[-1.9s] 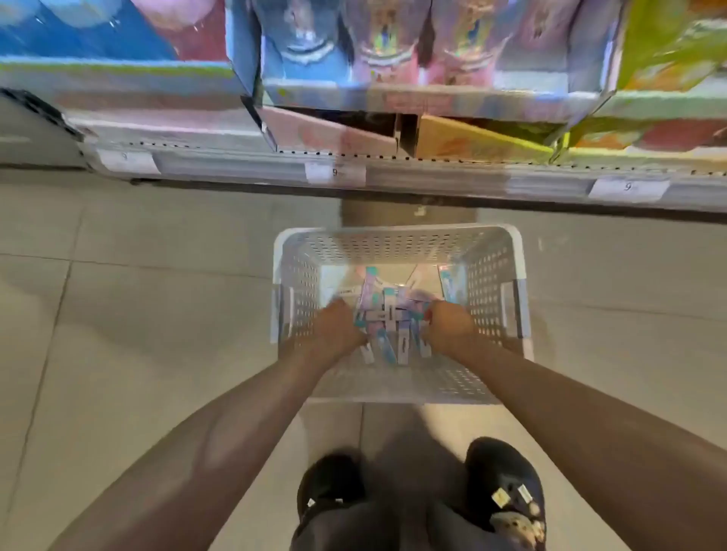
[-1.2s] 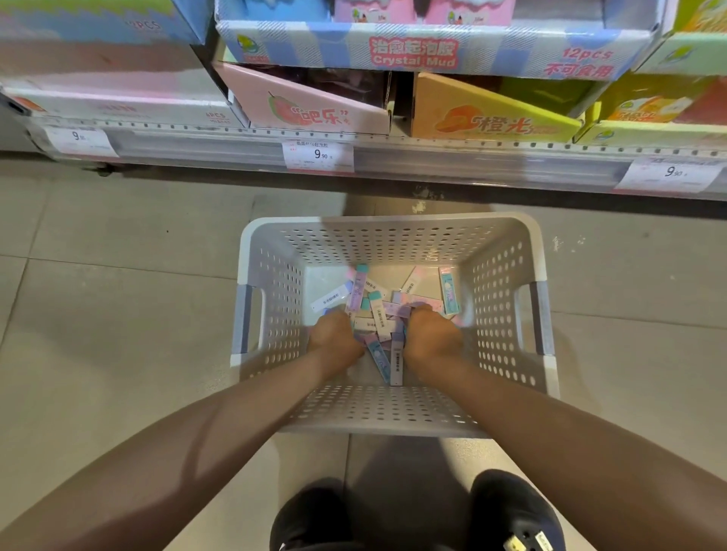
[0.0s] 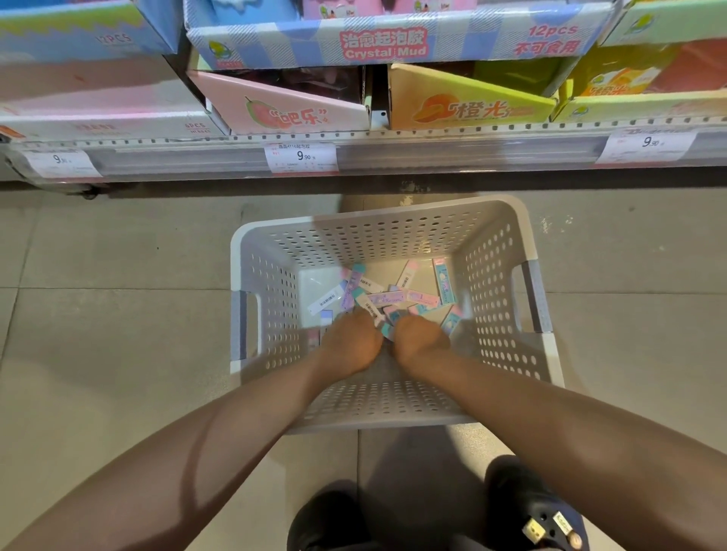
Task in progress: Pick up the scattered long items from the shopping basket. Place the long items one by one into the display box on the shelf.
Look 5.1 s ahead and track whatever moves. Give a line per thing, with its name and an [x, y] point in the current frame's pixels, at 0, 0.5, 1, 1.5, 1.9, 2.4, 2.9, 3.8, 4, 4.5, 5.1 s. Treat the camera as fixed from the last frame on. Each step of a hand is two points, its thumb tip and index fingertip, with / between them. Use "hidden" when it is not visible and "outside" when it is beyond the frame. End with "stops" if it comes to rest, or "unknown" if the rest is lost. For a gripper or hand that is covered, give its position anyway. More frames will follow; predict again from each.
bunch of long pastel erasers: [392, 326] [423, 339] [417, 351] [413, 336] [386, 260] hidden hidden hidden hidden hidden hidden
bunch of long pastel erasers: [376, 320] [397, 328] [385, 314] [371, 302] [301, 183] hidden hidden hidden hidden hidden hidden
left hand: [373, 326]/[366, 325] [372, 335]/[380, 326] [372, 340]/[375, 335] [372, 315]/[365, 316] [326, 217]/[300, 241] unknown
right hand: [402, 334]/[402, 325] [433, 351]/[428, 339] [438, 351]/[428, 328] [432, 352]/[428, 327] [385, 297]/[425, 272] unknown

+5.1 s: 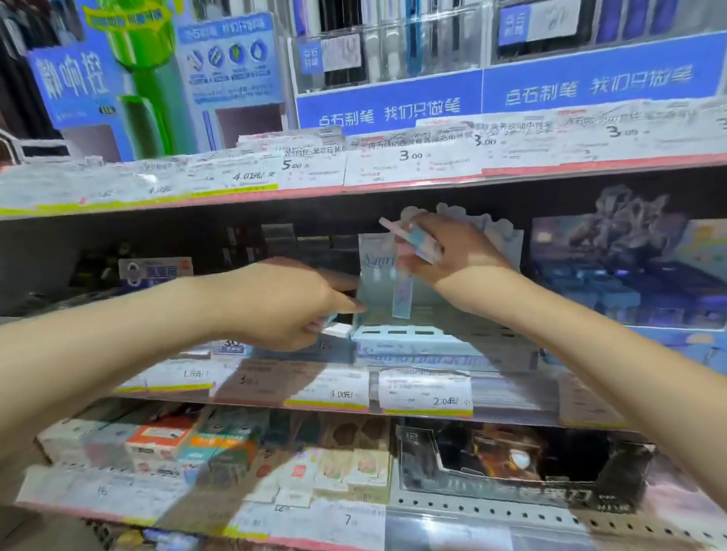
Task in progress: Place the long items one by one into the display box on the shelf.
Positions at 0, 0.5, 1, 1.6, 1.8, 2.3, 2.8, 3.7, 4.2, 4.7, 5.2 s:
bunch of long pastel erasers: [416, 240] [385, 251] [380, 253] [384, 267] [381, 267] [394, 270] [386, 297] [399, 270] [393, 257] [390, 273] [404, 267]
bunch of long pastel erasers: [329, 324] [325, 321] [320, 319] [324, 320] [323, 319] [322, 302] [304, 271] [312, 261] [320, 319] stops
long blue and pink eraser: [402, 291] [375, 284] [372, 289] [376, 289] [376, 289] [375, 294] hidden hidden hidden hidden hidden
long blue and pink eraser: hidden hidden hidden hidden hidden hidden hidden [379, 301] [374, 280] [370, 292] [373, 292]
right hand: [395, 254]/[398, 247] [368, 258]/[383, 248] [362, 264]/[369, 251] [395, 273]/[392, 278] [390, 275]/[391, 281] [381, 279]/[371, 272] [422, 331]/[407, 301] [365, 289]/[342, 269] [369, 267]/[371, 248] [365, 284]/[371, 274] [371, 270]/[387, 291]

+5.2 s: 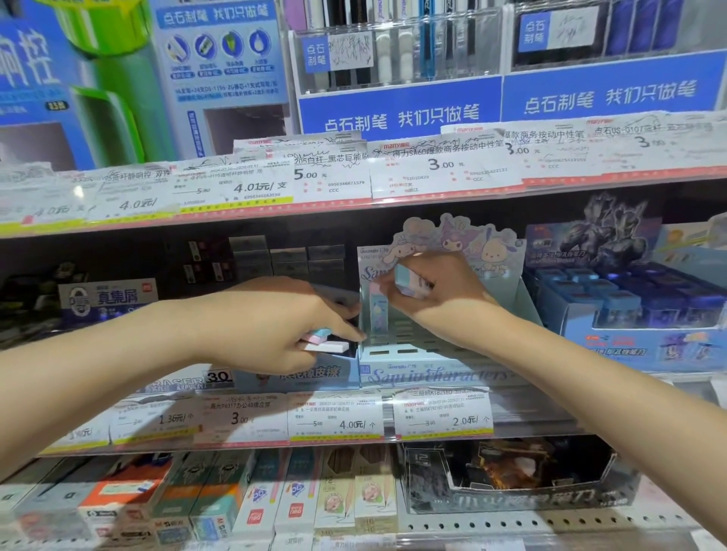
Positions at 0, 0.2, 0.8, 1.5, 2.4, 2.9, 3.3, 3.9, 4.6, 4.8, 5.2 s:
bunch of long pastel erasers: [410, 281] [410, 288] [417, 307] [444, 265] [394, 265] [401, 286] [402, 258] hidden hidden hidden hidden
bunch of long pastel erasers: [325, 341] [324, 339] [332, 284] [335, 314] [328, 351] [322, 351] [320, 332] [346, 303] [343, 287] [339, 310] [324, 351]
long pink and purple eraser: hidden hidden hidden [388, 277] [377, 303] [377, 312] [378, 322] [378, 322] [378, 322] hidden hidden
long purple and teal eraser: hidden hidden hidden hidden hidden hidden hidden [400, 289] [389, 281] [392, 295] [381, 308]
left hand: [333, 345]/[369, 319] [329, 347]/[357, 323] [385, 286]/[383, 318] [384, 299]/[379, 323] [324, 349]/[382, 338] [333, 350]/[376, 324] [330, 341]/[381, 328] [408, 301]/[402, 321] [388, 304]/[360, 312] [333, 311]/[379, 291] [317, 351]/[383, 334]
right hand: [374, 285]/[394, 307] [373, 289]/[416, 314] [387, 263]/[377, 279] [407, 238]/[378, 231] [356, 281]/[371, 265] [367, 278]/[389, 294] [372, 261]/[362, 281] [376, 266]/[375, 270] [384, 261]/[394, 227] [391, 276]/[394, 255] [375, 293]/[380, 276]

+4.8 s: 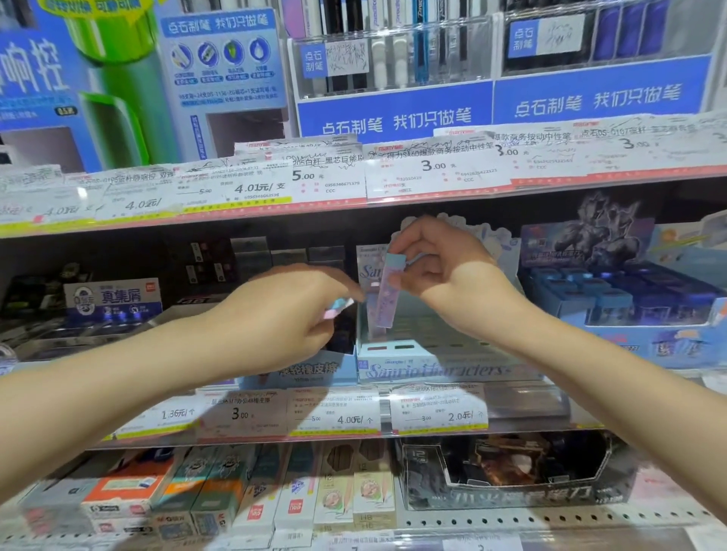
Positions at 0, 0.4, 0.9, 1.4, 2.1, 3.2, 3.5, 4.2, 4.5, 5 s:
bunch of long pastel erasers: [337, 308] [322, 348] [320, 346] [318, 292] [290, 271] [313, 311] [310, 304] [308, 295] [317, 261] [339, 321]
long purple and teal eraser: [389, 292] [378, 305] [376, 314] [376, 320] [376, 320] hidden hidden hidden hidden hidden
long pink and purple eraser: hidden hidden hidden hidden [360, 291] [378, 311] [377, 313] [375, 321] stops
left hand: [331, 308]/[377, 289] [315, 348]/[381, 331] [325, 347]/[363, 329] [356, 308]/[341, 324] [350, 299]/[335, 311] [314, 315]/[326, 363] [318, 318]/[339, 349] [314, 313]/[381, 302] [350, 284]/[367, 301] [345, 304]/[376, 307]
right hand: [388, 275]/[391, 254] [373, 291]/[377, 274] [395, 292]/[369, 299] [395, 283]/[359, 269] [390, 290]/[392, 281] [374, 310]/[375, 279] [371, 314]/[373, 285] [394, 300]/[362, 305] [393, 266]/[365, 263] [355, 280]/[363, 278]

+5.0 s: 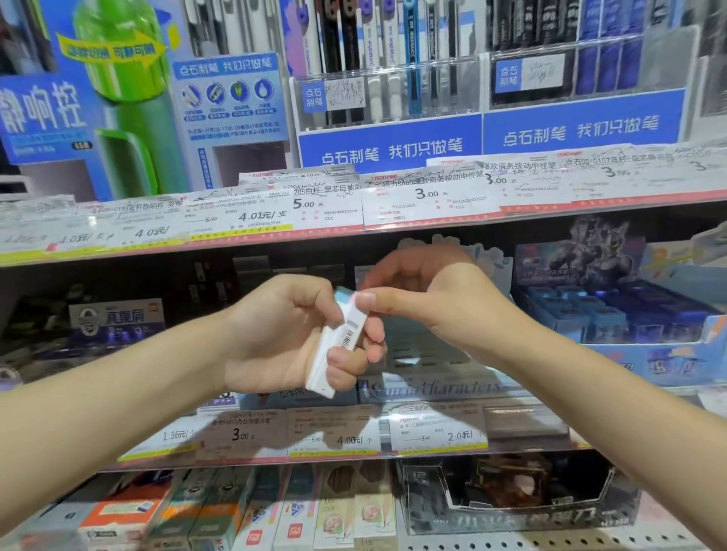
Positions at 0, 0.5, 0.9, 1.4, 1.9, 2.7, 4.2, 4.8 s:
bunch of long pastel erasers: [337, 342] [352, 336] hidden hidden hidden hidden hidden hidden
long blue and pink eraser: hidden hidden [388, 295] [397, 307] [397, 311] [400, 318] [398, 325] hidden
long purple and teal eraser: hidden hidden [331, 299] [345, 333] [339, 327] [338, 326] [370, 278] [404, 310]
left hand: [343, 326]/[373, 328] [388, 323]/[385, 366] [361, 288]/[373, 299] [345, 336]/[396, 306] [359, 331]/[379, 311] [357, 331]/[377, 313] [393, 312]/[391, 294] [338, 345]/[388, 300]
right hand: [354, 302]/[360, 300] [359, 302]/[363, 289] [395, 268]/[393, 253] [398, 282]/[385, 275] [397, 288]/[384, 285] [434, 289]/[394, 294] [372, 264]/[383, 260] [403, 291]/[398, 280]

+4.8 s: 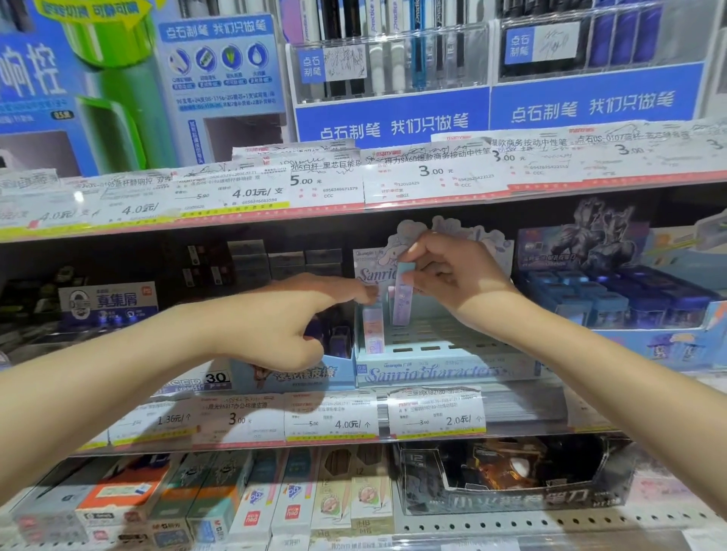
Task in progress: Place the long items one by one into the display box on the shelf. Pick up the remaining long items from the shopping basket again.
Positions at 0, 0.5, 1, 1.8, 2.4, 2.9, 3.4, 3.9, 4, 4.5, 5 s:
long purple and teal eraser: [403, 294] [398, 305] [398, 311] [397, 311] [397, 311] hidden hidden hidden hidden hidden hidden
left hand: [336, 330]/[388, 284] [327, 312]/[384, 271] [335, 309]/[379, 283] [420, 397]/[400, 400] outside outside outside outside outside outside outside
right hand: [403, 275]/[398, 264] [403, 282]/[388, 281] [434, 290]/[389, 292] [479, 367]/[468, 365] outside outside outside outside outside outside outside

